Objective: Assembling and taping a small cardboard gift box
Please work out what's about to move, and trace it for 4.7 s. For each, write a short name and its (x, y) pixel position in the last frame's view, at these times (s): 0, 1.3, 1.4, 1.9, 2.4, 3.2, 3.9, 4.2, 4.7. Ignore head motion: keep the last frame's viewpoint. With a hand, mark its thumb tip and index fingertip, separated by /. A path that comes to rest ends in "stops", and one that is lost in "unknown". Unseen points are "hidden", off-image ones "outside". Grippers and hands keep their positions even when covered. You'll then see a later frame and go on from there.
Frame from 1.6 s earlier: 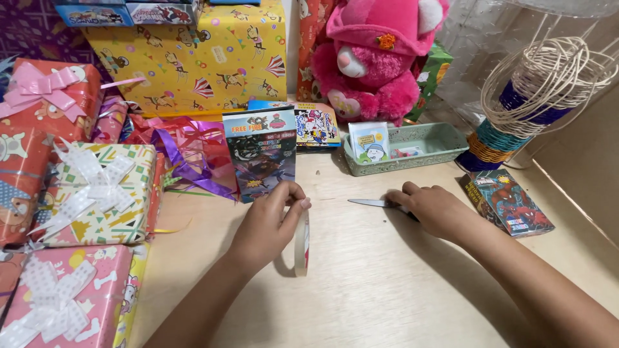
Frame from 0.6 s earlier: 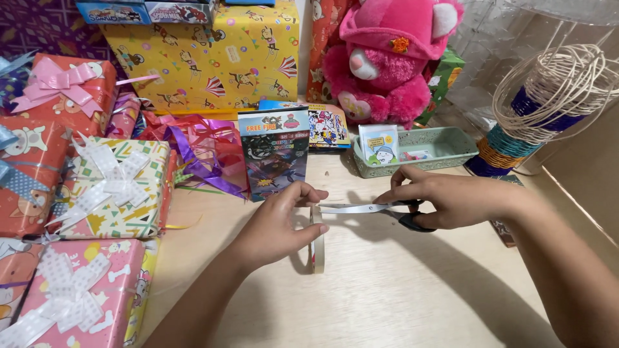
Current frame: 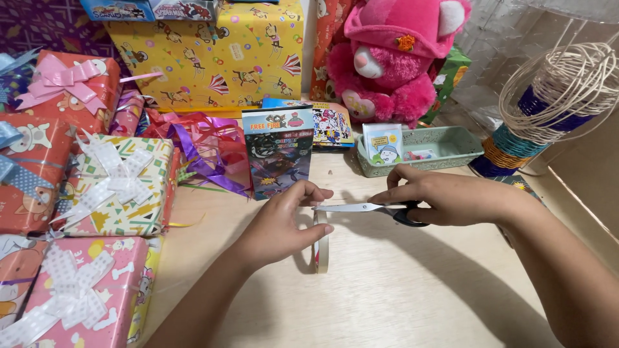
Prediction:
blue printed cardboard gift box: (280, 151) (280, 151) (280, 151) (280, 151) (287, 159) (320, 200) (321, 211) (316, 213) (300, 204)
roll of clear tape: (320, 241) (334, 239) (333, 230) (415, 191) (435, 193) stops
black-handled scissors: (381, 208) (440, 197) stops
left hand: (328, 229)/(318, 206) (333, 227)/(317, 195) (332, 221)/(313, 191) (269, 158)/(228, 141) (270, 134)/(235, 105) (298, 176)/(277, 148) (297, 188)/(274, 157) (276, 172)/(243, 145) (275, 168)/(246, 147)
right hand: (403, 218)/(366, 205) (341, 261)/(328, 231) (331, 254)/(327, 231) (420, 213)/(415, 205) (343, 183)/(351, 133) (353, 169)/(332, 159) (363, 182)/(338, 171) (380, 182)/(328, 145) (315, 242)/(309, 233)

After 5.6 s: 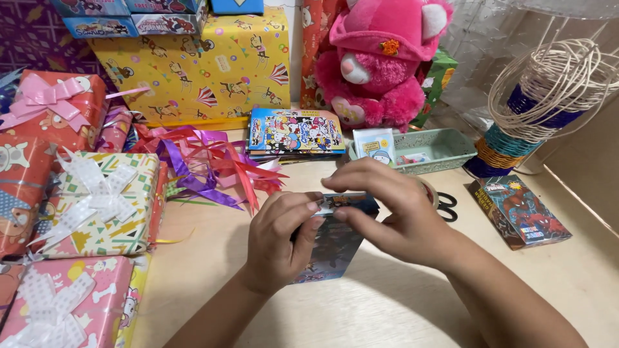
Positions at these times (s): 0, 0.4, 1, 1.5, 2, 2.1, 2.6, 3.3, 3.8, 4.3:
blue printed cardboard gift box: (331, 237) (334, 245) (324, 238) (320, 237) (320, 236) (320, 236) (322, 240) (325, 234) (320, 205) (293, 206)
left hand: (317, 219)/(313, 207) (323, 223)/(320, 213) (306, 213)/(288, 198) (297, 207)/(279, 193) (295, 208)/(280, 193) (296, 210)/(279, 194) (302, 211)/(286, 197) (311, 220)/(296, 213) (325, 232)/(312, 241) (342, 268)/(347, 269)
right hand: (338, 210)/(327, 185) (330, 211)/(330, 207) (333, 199)/(334, 205) (324, 197)/(325, 201) (321, 200)/(333, 181) (321, 197)/(323, 174) (321, 208)/(323, 194) (327, 210)/(335, 179) (339, 193)/(328, 156) (339, 186)/(318, 177)

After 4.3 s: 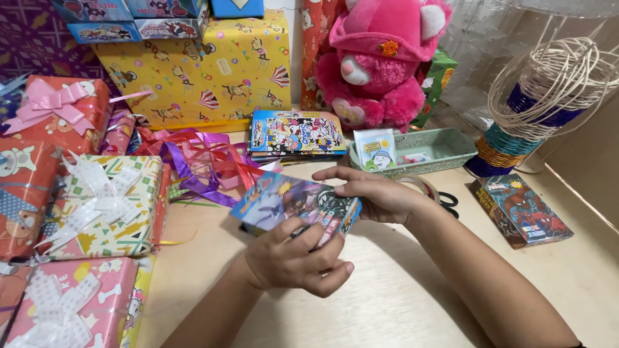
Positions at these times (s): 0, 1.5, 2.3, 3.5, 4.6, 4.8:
blue printed cardboard gift box: (295, 206) (311, 190) stops
small zip bag of colorful trinkets: (413, 159) (413, 159) (413, 159) (405, 140) (348, 125) (339, 134)
left hand: (344, 266)/(349, 268) (308, 228)/(305, 203) (308, 233)/(304, 203) (303, 233)/(301, 210) (298, 214)/(276, 170) (286, 182)/(267, 160)
right hand: (340, 186)/(319, 178) (316, 223)/(311, 197) (359, 182)/(327, 170) (411, 138)/(413, 135) (345, 142)/(340, 123) (333, 153)/(331, 130)

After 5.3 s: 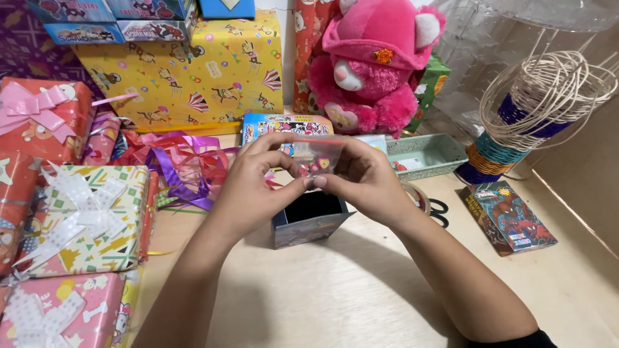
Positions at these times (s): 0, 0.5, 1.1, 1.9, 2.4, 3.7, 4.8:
blue printed cardboard gift box: (309, 218) (309, 218) (309, 218) (302, 213) (304, 209) (303, 214) (307, 205)
roll of clear tape: (418, 198) (418, 198) (418, 198) (418, 198) (418, 198) (418, 198) (399, 207)
small zip bag of colorful trinkets: (316, 161) (308, 151) (302, 151) hidden hidden hidden hidden
left hand: (309, 182)/(300, 178) (304, 167)/(296, 172) (309, 199)/(293, 173) (290, 174)/(292, 177) (280, 192)/(283, 175) (285, 200)/(285, 196) (300, 230)/(276, 180)
right hand: (309, 183)/(310, 143) (311, 176)/(317, 130) (315, 175)/(318, 131) (324, 184)/(318, 183) (341, 204)/(323, 178) (327, 193)/(323, 185) (399, 223)/(382, 192)

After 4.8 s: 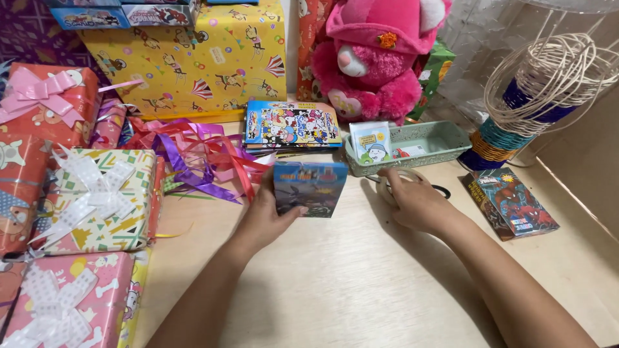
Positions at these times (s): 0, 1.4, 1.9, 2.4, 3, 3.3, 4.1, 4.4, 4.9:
blue printed cardboard gift box: (309, 189) (290, 166) stops
roll of clear tape: (399, 188) (329, 242) (335, 248) (324, 246) (321, 246) (321, 248) stops
black-handled scissors: (440, 192) (440, 192) (440, 192) (440, 192) (407, 190) (405, 197) (380, 218) (368, 219) (367, 218)
left hand: (303, 214)/(278, 166) (330, 226)/(330, 223) (331, 221)/(329, 222) (327, 239)/(320, 213) stops
right hand: (400, 208)/(383, 177) (330, 252)/(338, 193) (332, 252)/(336, 191) (355, 204)/(338, 195) (435, 199)/(418, 185) (434, 207)/(418, 193) (421, 230)/(383, 214) (412, 224)/(370, 213) (409, 222)/(369, 214)

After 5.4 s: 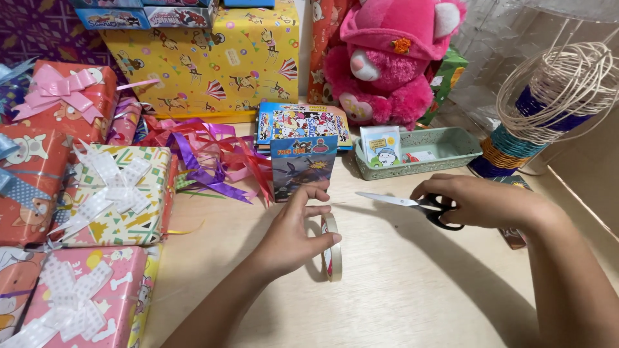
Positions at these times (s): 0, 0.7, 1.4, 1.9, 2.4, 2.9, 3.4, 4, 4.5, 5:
blue printed cardboard gift box: (303, 166) (303, 166) (305, 166) (303, 169) (303, 167) (313, 182) (318, 184) (324, 195) stops
roll of clear tape: (331, 247) (334, 247) (413, 148) (414, 144) (418, 142) (421, 143) (426, 140) stops
black-handled scissors: (416, 204) (425, 188) stops
left hand: (338, 238)/(326, 203) (339, 238)/(327, 202) (285, 148)/(247, 128) (284, 151)/(254, 128) (284, 152)/(249, 128) (296, 163)/(262, 135) (299, 168)/(267, 140) (305, 178)/(300, 150) (313, 187)/(320, 162) (309, 184)/(291, 149)
right hand: (454, 210)/(414, 205) (380, 236)/(364, 228) (418, 172)/(410, 160) (410, 169)/(414, 155) (410, 168)/(419, 160) (418, 156)/(424, 144) (355, 158)/(342, 143) (340, 164)/(328, 155) (331, 166)/(328, 152) (334, 170)/(334, 170)

